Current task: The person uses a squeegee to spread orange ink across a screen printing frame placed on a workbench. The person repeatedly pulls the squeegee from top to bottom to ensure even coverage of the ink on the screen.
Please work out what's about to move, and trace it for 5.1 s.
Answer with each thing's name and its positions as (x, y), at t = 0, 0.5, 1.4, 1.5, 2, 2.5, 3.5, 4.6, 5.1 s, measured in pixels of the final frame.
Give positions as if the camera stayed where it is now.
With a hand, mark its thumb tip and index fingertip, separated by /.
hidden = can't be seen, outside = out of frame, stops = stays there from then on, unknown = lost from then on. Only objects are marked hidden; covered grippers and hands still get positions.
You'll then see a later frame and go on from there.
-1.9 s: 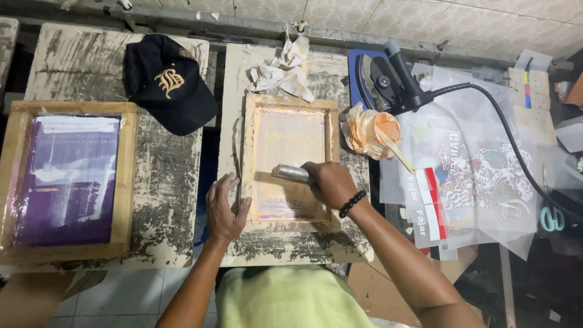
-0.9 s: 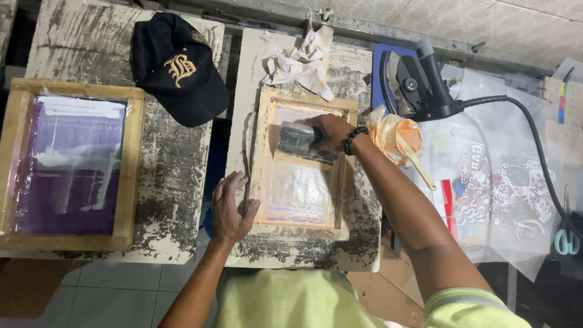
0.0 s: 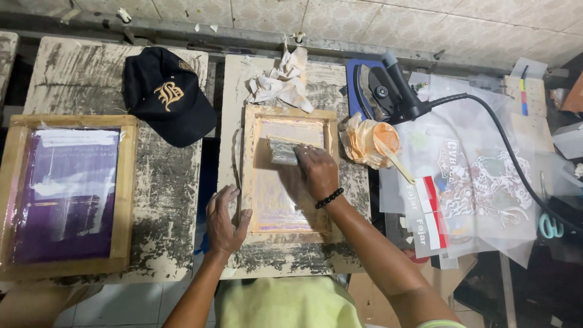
metal-handled squeegee: (294, 153) (293, 182) (289, 165) (289, 175) (289, 148) (290, 153) (290, 192) (289, 160) (292, 130)
right hand: (300, 160)/(296, 151) (299, 183)/(298, 180) (293, 171)/(286, 162) (293, 185)/(285, 175) (294, 157)/(297, 157) (296, 163)/(292, 158) (299, 198)/(299, 199) (292, 170)/(289, 162) (300, 142)/(299, 136)

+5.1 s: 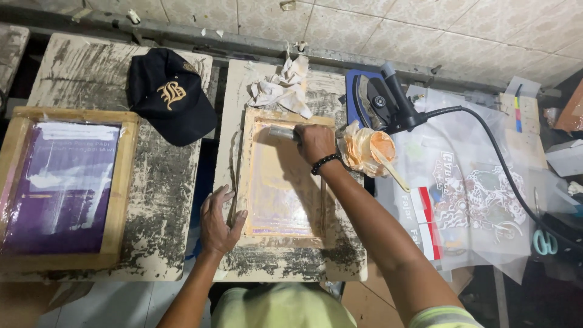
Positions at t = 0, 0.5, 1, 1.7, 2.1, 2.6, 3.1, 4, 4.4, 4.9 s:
metal-handled squeegee: (292, 134) (291, 184) (288, 190) (289, 192) (288, 192) (291, 150) (294, 160) (289, 186) (291, 154) (296, 154)
right hand: (300, 146)/(299, 140) (299, 193)/(299, 186) (298, 197)/(297, 194) (301, 201)/(301, 196) (294, 196)/(289, 190) (298, 163)/(296, 161) (299, 170)/(298, 166) (299, 195)/(299, 196) (298, 165)/(297, 163) (303, 167)/(303, 162)

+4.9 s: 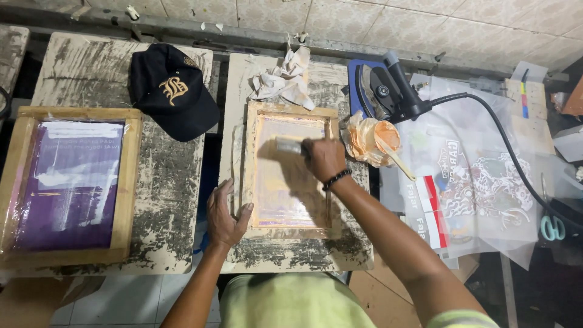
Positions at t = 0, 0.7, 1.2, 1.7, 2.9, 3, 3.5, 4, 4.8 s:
metal-handled squeegee: (299, 147) (297, 173) (293, 196) (291, 152) (292, 134) (291, 144) (294, 151) (294, 166) (294, 186)
right hand: (307, 160)/(306, 154) (306, 182)/(306, 178) (298, 202)/(295, 198) (294, 162)/(296, 163) (300, 143)/(303, 143) (298, 155)/(299, 156) (300, 163)/(299, 163) (304, 175)/(302, 175) (304, 194)/(306, 190)

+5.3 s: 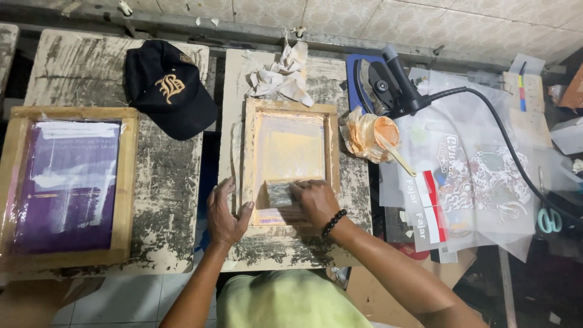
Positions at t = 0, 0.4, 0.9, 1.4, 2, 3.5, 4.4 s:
metal-handled squeegee: (294, 192) (313, 169) (321, 174) (336, 186) (313, 177) (302, 108) (290, 168)
left hand: (249, 201)/(230, 178) (249, 201)/(230, 178) (252, 213)/(239, 194) (321, 245)/(315, 226) (259, 226)/(256, 214) (245, 223)/(237, 208) (247, 223)/(238, 208)
right hand: (298, 197)/(294, 192) (316, 180)/(316, 167) (327, 175)/(330, 169) (341, 194)/(346, 190) (317, 175)/(317, 162) (308, 115)/(305, 100) (283, 173)/(280, 164)

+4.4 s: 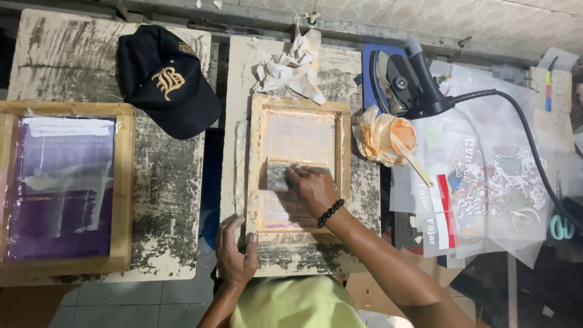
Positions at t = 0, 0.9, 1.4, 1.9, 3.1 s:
metal-handled squeegee: (297, 176) (334, 189) (296, 185) (294, 184) (300, 182)
wooden ink spatula: (416, 166) (416, 166) (416, 166) (411, 154) (416, 184)
left hand: (252, 236)/(242, 218) (319, 209)/(308, 196) (282, 184)/(266, 178) (277, 175)/(261, 172) (285, 168)/(267, 161)
right hand: (290, 181)/(287, 171) (328, 211)/(333, 206) (424, 191)/(446, 181) (416, 172)/(417, 166) (441, 206)/(424, 194)

